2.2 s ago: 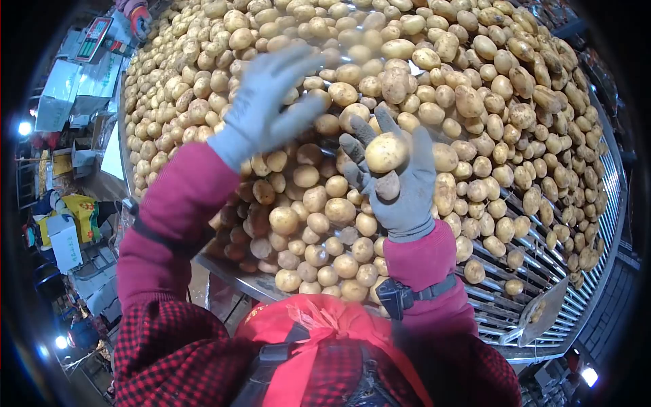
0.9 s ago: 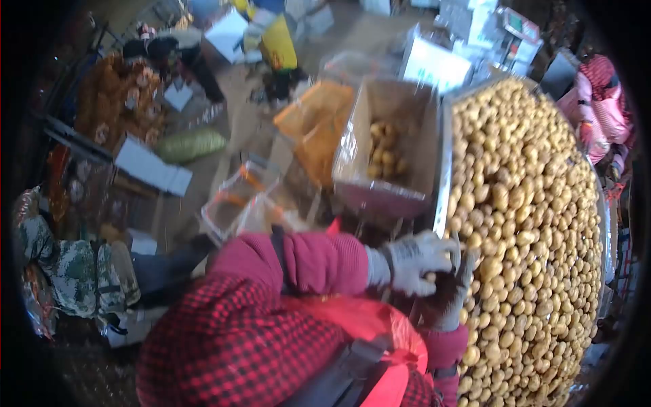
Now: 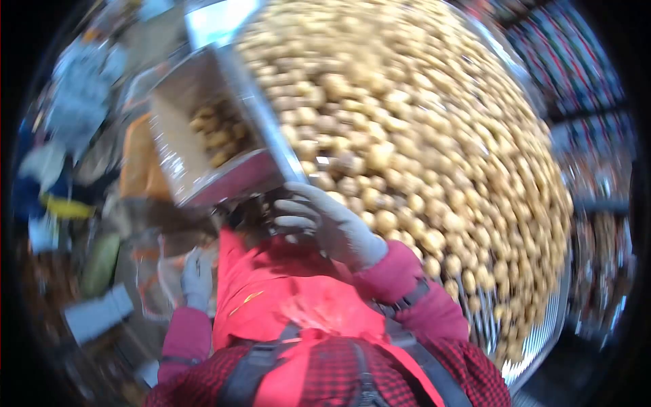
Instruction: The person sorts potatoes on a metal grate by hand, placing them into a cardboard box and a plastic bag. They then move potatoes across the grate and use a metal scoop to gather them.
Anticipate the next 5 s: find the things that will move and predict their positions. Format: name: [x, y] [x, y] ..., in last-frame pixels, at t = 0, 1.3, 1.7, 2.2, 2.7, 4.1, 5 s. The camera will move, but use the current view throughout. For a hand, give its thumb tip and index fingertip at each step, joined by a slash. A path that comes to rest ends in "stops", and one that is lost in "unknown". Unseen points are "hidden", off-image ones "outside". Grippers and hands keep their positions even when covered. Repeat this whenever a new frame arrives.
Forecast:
left hand: [205, 261]/[200, 251] [354, 208]/[375, 186] [368, 186]/[389, 176] [385, 120]/[408, 101] [403, 67]/[426, 57] [375, 164]/[397, 156] [416, 127]/[419, 110]
right hand: [315, 192]/[289, 187] [390, 236]/[404, 206] [394, 206]/[407, 175] [411, 104]/[419, 95] [474, 159]/[489, 143] [438, 201]/[421, 183] [434, 202]/[418, 184]

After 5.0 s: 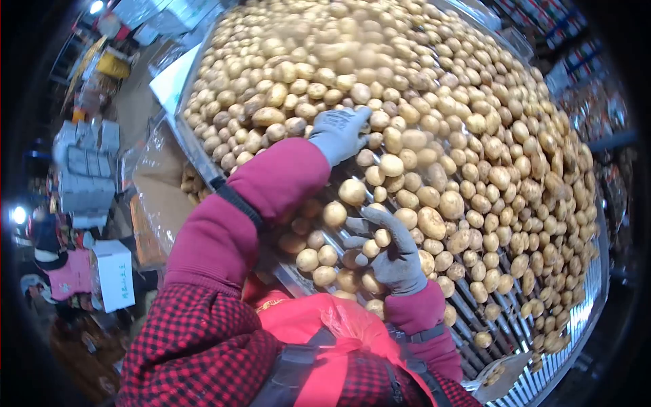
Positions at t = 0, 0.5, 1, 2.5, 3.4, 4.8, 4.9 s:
blemished potato: [363, 127] [179, 253] [216, 337] hidden hidden hidden hidden
handful of small potatoes: [376, 243] [382, 240] [390, 223] [426, 278] [420, 251] [417, 256] [420, 261]
left hand: [367, 137]/[365, 115] [187, 256]/[175, 242] [221, 335]/[210, 330] [401, 216]/[411, 180] [356, 83]/[376, 78] [301, 153]/[309, 135] [330, 151]/[337, 130]
right hand: [387, 231]/[367, 213] [400, 220]/[371, 214] [395, 217]/[387, 195] [451, 258]/[430, 248] [440, 236]/[413, 228] [436, 240]/[416, 228] [438, 247]/[421, 236]

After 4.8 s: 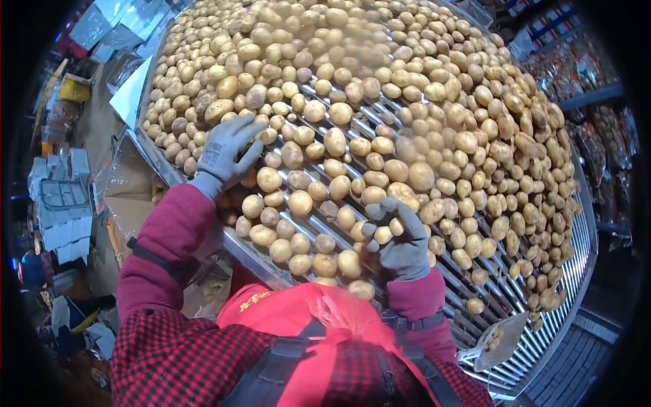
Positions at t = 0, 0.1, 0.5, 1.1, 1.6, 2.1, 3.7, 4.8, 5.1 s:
handful of small potatoes: [390, 231] [392, 236] [430, 267] [432, 260] [417, 252] [421, 253] [397, 165] [377, 147] [378, 147]
left hand: [257, 146]/[263, 126] [285, 139]/[289, 116] [358, 154]/[374, 140] [389, 137]/[403, 125] [417, 193]/[428, 181] [347, 198]/[358, 180] [322, 146]/[309, 97] [225, 50]/[214, 40] [272, 67]/[261, 45]
right hand: [407, 212]/[383, 203] [409, 219]/[389, 210] [451, 248]/[430, 247] [457, 243]/[431, 230] [454, 237]/[419, 214] [450, 240]/[429, 222] [409, 162]/[402, 135] [387, 146]/[380, 125] [365, 153]/[384, 126]

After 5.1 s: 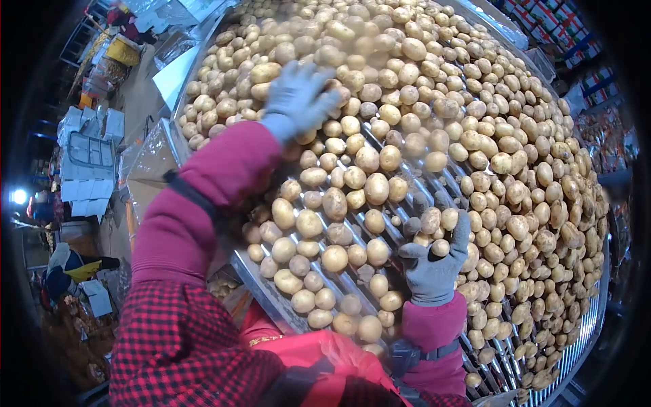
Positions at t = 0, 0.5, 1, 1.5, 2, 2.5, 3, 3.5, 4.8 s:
handful of small potatoes: [436, 229] [440, 232] [442, 232] [437, 235] [436, 235] [432, 237] [445, 238] [459, 239] [444, 239]
left hand: [335, 96]/[326, 66] [357, 246]/[369, 216] [342, 128]/[337, 116] [421, 225]/[429, 186] [337, 190]/[335, 156] [363, 165]/[366, 150] [453, 276]/[482, 242] [374, 126]/[386, 102] [454, 217]/[476, 194]
right hand: [421, 234]/[448, 205] [413, 238]/[452, 203] [414, 237]/[452, 202] [458, 233]/[448, 200] [473, 228]/[450, 199] [477, 224]/[446, 197] [465, 237]/[453, 205] [480, 238]/[465, 205] [428, 234]/[465, 206]

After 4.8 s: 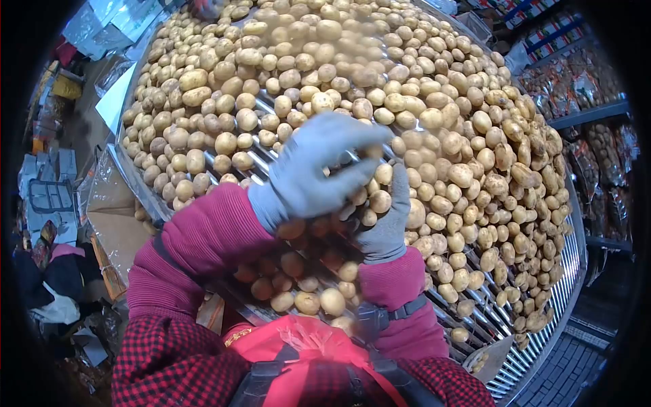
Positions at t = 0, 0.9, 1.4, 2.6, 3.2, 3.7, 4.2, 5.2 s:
handful of small potatoes: [372, 193] [379, 193] [373, 184] [256, 308] [355, 297] [514, 359] [483, 362] [483, 362]
large oblong potato: [196, 96] [166, 138] [145, 179] [216, 369] hidden hidden hidden hidden
left hand: [370, 168]/[386, 140] [208, 81]/[196, 69] [111, 174]/[148, 145] [200, 378]/[203, 361] [193, 333]/[177, 322] [277, 329]/[268, 311] [299, 321]/[298, 300] [316, 304]/[330, 293]
right hand: [355, 192]/[385, 157] [404, 180]/[378, 155] [404, 169]/[368, 148] [237, 322]/[203, 308] [393, 302]/[350, 304] [528, 363]/[528, 349] [518, 361]/[524, 348] [396, 303]/[393, 283]

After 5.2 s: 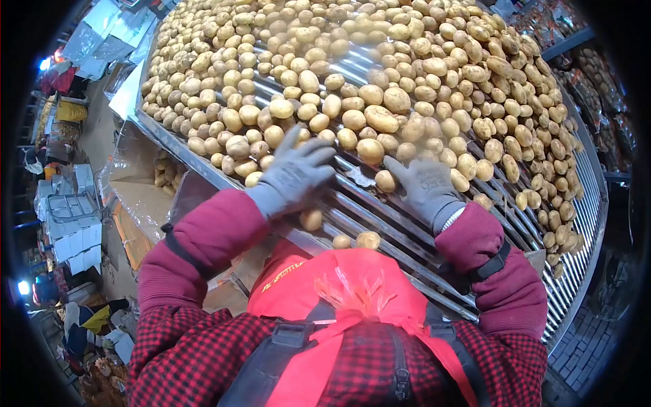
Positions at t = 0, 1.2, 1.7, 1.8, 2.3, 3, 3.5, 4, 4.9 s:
small yellow potato: hidden [393, 188] [378, 195] [379, 195] [377, 197] [372, 200] [396, 214] [462, 183] [466, 197]
small brownish potato: hidden hidden hidden hidden [248, 188] [210, 229] [275, 136] hidden hidden
left hand: [318, 189]/[330, 173] [282, 119]/[283, 109] [317, 157]/[318, 138] [320, 168]/[325, 147] [244, 179]/[249, 163] [207, 230]/[208, 209] [283, 139]/[281, 115] [365, 64]/[367, 49] [349, 77]/[353, 66]
right hand: [401, 186]/[393, 163] [399, 178]/[386, 171] [385, 182]/[370, 180] [385, 182]/[370, 180] [388, 184]/[371, 182] [379, 190]/[366, 185] [406, 187]/[383, 182] [475, 168]/[468, 150] [470, 184]/[474, 164]

